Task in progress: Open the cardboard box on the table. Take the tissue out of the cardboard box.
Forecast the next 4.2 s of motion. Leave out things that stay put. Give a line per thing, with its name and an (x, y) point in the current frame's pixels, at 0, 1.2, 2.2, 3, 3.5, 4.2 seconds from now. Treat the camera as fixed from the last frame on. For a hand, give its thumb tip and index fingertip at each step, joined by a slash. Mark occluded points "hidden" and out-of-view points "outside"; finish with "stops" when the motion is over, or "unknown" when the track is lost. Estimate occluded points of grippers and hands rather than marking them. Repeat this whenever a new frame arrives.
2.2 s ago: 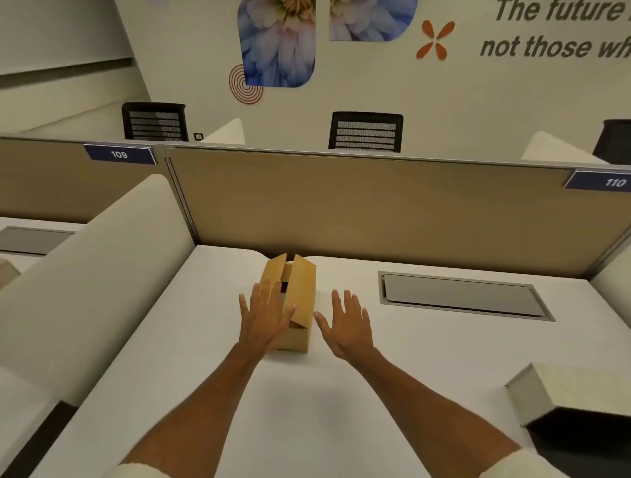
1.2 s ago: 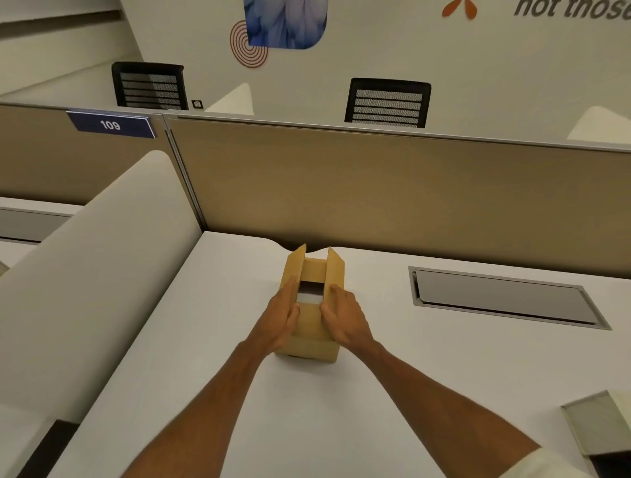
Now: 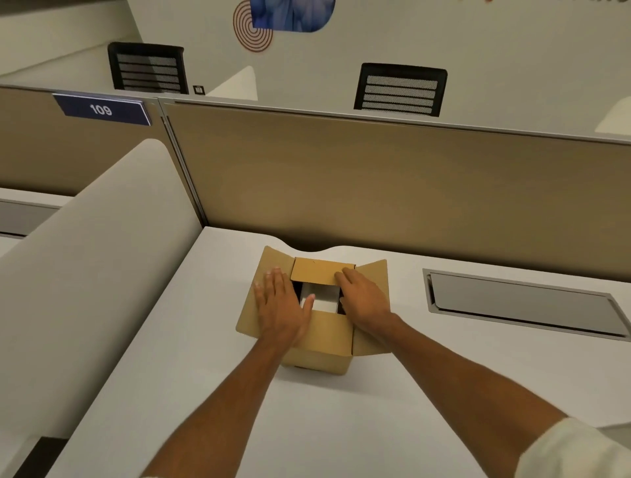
brown cardboard box: (319, 312) (317, 327) (318, 322) (319, 322) (317, 329) (314, 310)
stack of white tissues: (321, 300) (321, 300) (314, 311) (313, 309) (324, 293) (538, 374)
left hand: (312, 292)/(281, 269) (308, 381)/(272, 311) (308, 381)/(272, 310) (309, 379)/(272, 307) (310, 377)/(275, 308) (417, 346)/(445, 362)
right hand: (340, 296)/(337, 277) (337, 276)/(337, 262) (308, 314)/(326, 312) (302, 314)/(313, 312) (315, 291)/(323, 283) (478, 345)/(470, 338)

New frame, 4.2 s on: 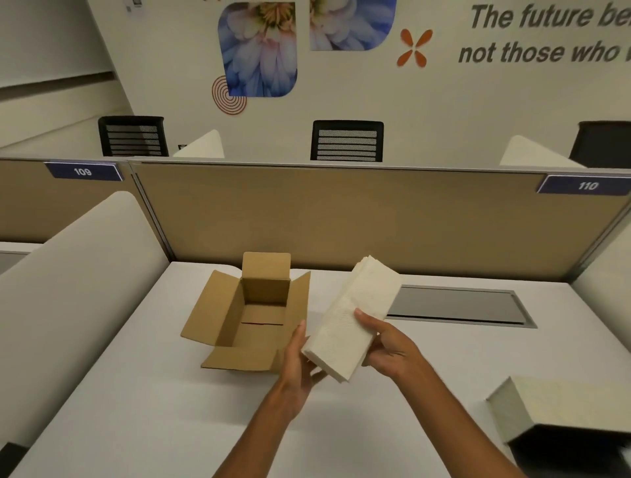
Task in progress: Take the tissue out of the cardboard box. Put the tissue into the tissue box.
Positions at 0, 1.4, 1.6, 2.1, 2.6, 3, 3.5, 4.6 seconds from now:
stack of white tissues: (352, 318) outside outside outside outside outside outside outside
left hand: (304, 323)/(331, 337) outside/(565, 466) outside/(557, 467) (572, 467)/(519, 453) (562, 472)/(513, 454) (561, 471)/(514, 453) (557, 459)/(511, 450) (545, 461)/(514, 453)
right hand: (349, 319)/(352, 318) outside outside outside outside outside outside outside

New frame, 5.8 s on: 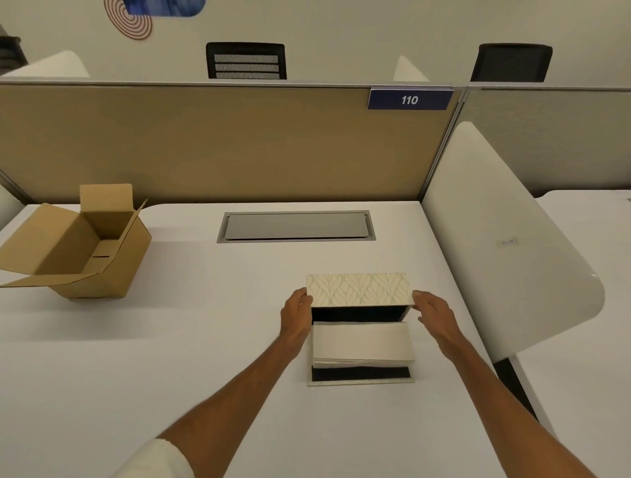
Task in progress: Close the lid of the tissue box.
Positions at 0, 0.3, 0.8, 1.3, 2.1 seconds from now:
patterned tissue box with hinged lid: (360, 309) (361, 311) (363, 329) (363, 333) (363, 338)
left hand: (305, 297)/(308, 291) (305, 303)/(310, 300) (305, 323)/(318, 330) (315, 316)/(327, 337) (313, 343)/(325, 344)
right hand: (417, 294)/(410, 294) (415, 298)/(413, 298) (417, 316)/(421, 332) (417, 308)/(404, 328) (411, 320)/(404, 334)

